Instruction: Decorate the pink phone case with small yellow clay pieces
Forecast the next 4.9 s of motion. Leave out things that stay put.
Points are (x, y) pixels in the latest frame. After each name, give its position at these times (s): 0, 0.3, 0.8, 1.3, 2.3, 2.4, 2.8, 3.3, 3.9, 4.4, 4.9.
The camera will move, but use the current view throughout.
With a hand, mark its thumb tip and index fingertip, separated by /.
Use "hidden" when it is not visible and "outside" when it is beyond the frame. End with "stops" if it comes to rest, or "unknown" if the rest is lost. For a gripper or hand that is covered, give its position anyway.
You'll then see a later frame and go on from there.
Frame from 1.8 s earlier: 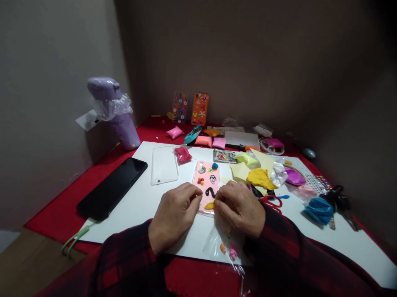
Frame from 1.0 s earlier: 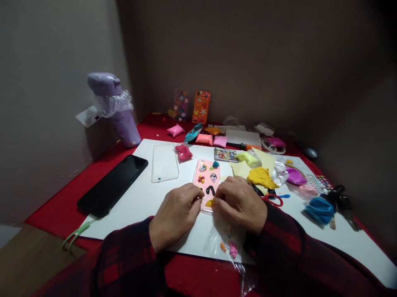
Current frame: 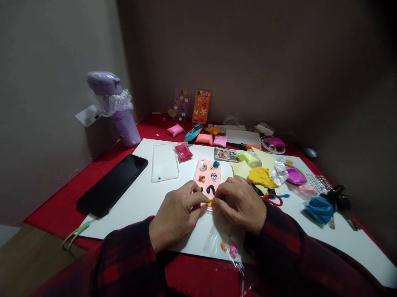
clear plastic wrapper with clay bits: (228, 246) (228, 246) (228, 246) (228, 246) (228, 246) (228, 246) (237, 243) (242, 232) (242, 229) (242, 233) (243, 234)
left hand: (204, 205)/(210, 208) (202, 205)/(205, 214) (205, 206)/(210, 212) (204, 204)/(210, 210) (210, 211)/(219, 213) (212, 212)/(222, 209) (253, 272)/(244, 236) (244, 221)/(242, 232) (251, 214)/(254, 219) (246, 214)/(247, 216) (250, 216)/(252, 218)
right hand: (216, 199)/(217, 203) (221, 194)/(223, 198) (224, 207)/(215, 204) (226, 206)/(217, 202) (271, 195)/(252, 186) (281, 206)/(264, 198) (261, 261)/(253, 238) (264, 217)/(255, 209) (256, 219)/(254, 218) (255, 220)/(256, 217) (256, 222)/(257, 225)

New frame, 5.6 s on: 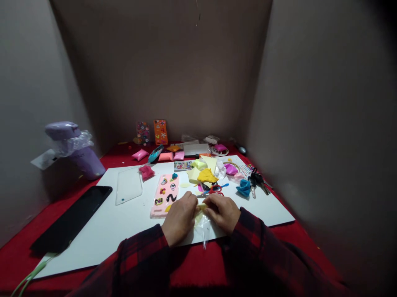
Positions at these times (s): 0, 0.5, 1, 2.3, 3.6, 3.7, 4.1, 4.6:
clear plastic wrapper with clay bits: (202, 224) (209, 210) (216, 189) (224, 165) (237, 166) stops
pale yellow paper scrap: (200, 210) (208, 190) (224, 177) (236, 159) stops
left hand: (197, 206)/(197, 211) (208, 190)/(203, 196) unknown
right hand: (206, 209)/(205, 209) (205, 194)/(207, 199) (220, 174)/(217, 175) (220, 172)/(220, 166) (243, 153)/(244, 149) (245, 154)/(244, 151) (215, 173)/(217, 175) (212, 179)/(214, 180)

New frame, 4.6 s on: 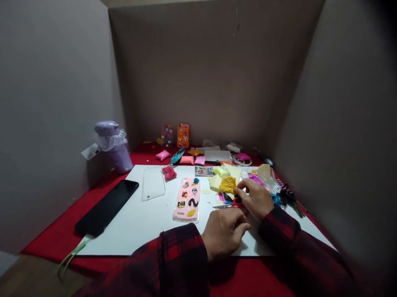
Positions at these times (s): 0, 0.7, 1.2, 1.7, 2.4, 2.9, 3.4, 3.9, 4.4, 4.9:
yellow clay lump: (228, 186) (232, 183) (232, 199) (239, 200) (240, 199) (235, 205) (229, 203) (235, 203) (236, 205) (234, 207)
left hand: (250, 225)/(247, 231) (226, 193)/(221, 195) (237, 203)/(232, 206) (239, 201)/(236, 206) (241, 203)/(235, 203) (240, 202)/(238, 209) (228, 193)/(231, 208) (227, 193)/(238, 210) (240, 201)/(237, 212) (242, 203)/(236, 212)
right hand: (237, 188)/(239, 190) (241, 187)/(243, 190) (239, 201)/(238, 201) (242, 200)/(241, 204) (243, 198)/(243, 204) (245, 205)/(237, 205) (241, 207)/(231, 200) (236, 205)/(233, 203) (241, 205)/(234, 199) (240, 203)/(236, 204)

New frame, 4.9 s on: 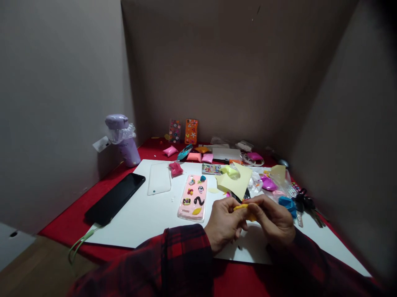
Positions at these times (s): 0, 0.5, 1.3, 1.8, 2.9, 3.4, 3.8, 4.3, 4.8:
yellow clay lump: (244, 209) (249, 202) (246, 201) (251, 202) (252, 202) (253, 198) stops
left hand: (253, 205)/(245, 214) (245, 197)/(242, 205) (250, 203)/(244, 208) (244, 201)/(242, 213) (244, 198)/(242, 209) (242, 196)/(242, 209) (246, 199)/(244, 213) (246, 199)/(243, 209) (242, 196)/(242, 209)
right hand: (251, 205)/(246, 206) (257, 199)/(249, 191) (250, 198)/(251, 195) (250, 201)/(249, 197) (248, 201)/(250, 199) (250, 196)/(252, 197) stops

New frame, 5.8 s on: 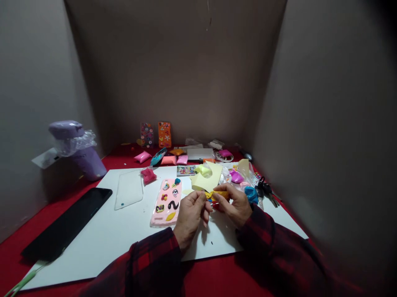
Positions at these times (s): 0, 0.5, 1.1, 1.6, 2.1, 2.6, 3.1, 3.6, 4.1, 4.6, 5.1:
yellow clay lump: (218, 195) (216, 200) (216, 201) (213, 205) (215, 206) (213, 204) (213, 202) (214, 201) (209, 213) (213, 212) (213, 212)
left hand: (208, 192)/(209, 202) (208, 195)/(208, 203) (211, 196)/(211, 207) (212, 196)/(210, 208) (213, 197)/(212, 208) (203, 189)/(202, 196) (207, 192)/(208, 199) (207, 192)/(206, 199) (209, 193)/(206, 202) (210, 194)/(208, 202) (210, 195)/(211, 208)
right hand: (216, 193)/(216, 192) (213, 201)/(210, 201) (214, 201)/(209, 199) (215, 200)/(212, 202) (216, 198)/(216, 204) (218, 196)/(216, 200) (216, 200)/(212, 199) (216, 200)/(215, 199) (209, 211)/(208, 209) (216, 199)/(213, 201) (215, 200)/(211, 198)

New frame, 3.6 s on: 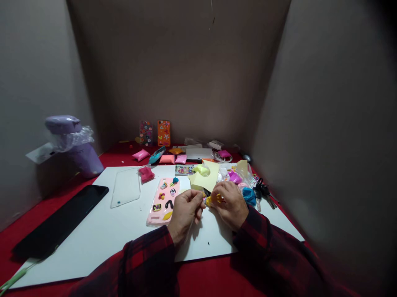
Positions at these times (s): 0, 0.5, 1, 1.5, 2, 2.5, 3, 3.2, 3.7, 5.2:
yellow clay lump: (211, 200) (206, 212) (210, 212) stops
left hand: (204, 192)/(204, 199) (206, 193)/(203, 202) (207, 194)/(206, 202) (208, 195)/(208, 208) (208, 197)/(205, 210) (208, 195)/(206, 207) (210, 197)/(207, 210) (211, 196)/(208, 209) (203, 190)/(201, 200) (210, 195)/(207, 210)
right hand: (213, 200)/(213, 199) (206, 211)/(205, 209) (213, 199)/(210, 201) (213, 200)/(209, 198) (212, 201)/(208, 202) (213, 201)/(209, 200) (214, 201)/(212, 205) (213, 200)/(213, 204) (216, 195)/(215, 199) (214, 201)/(208, 201)

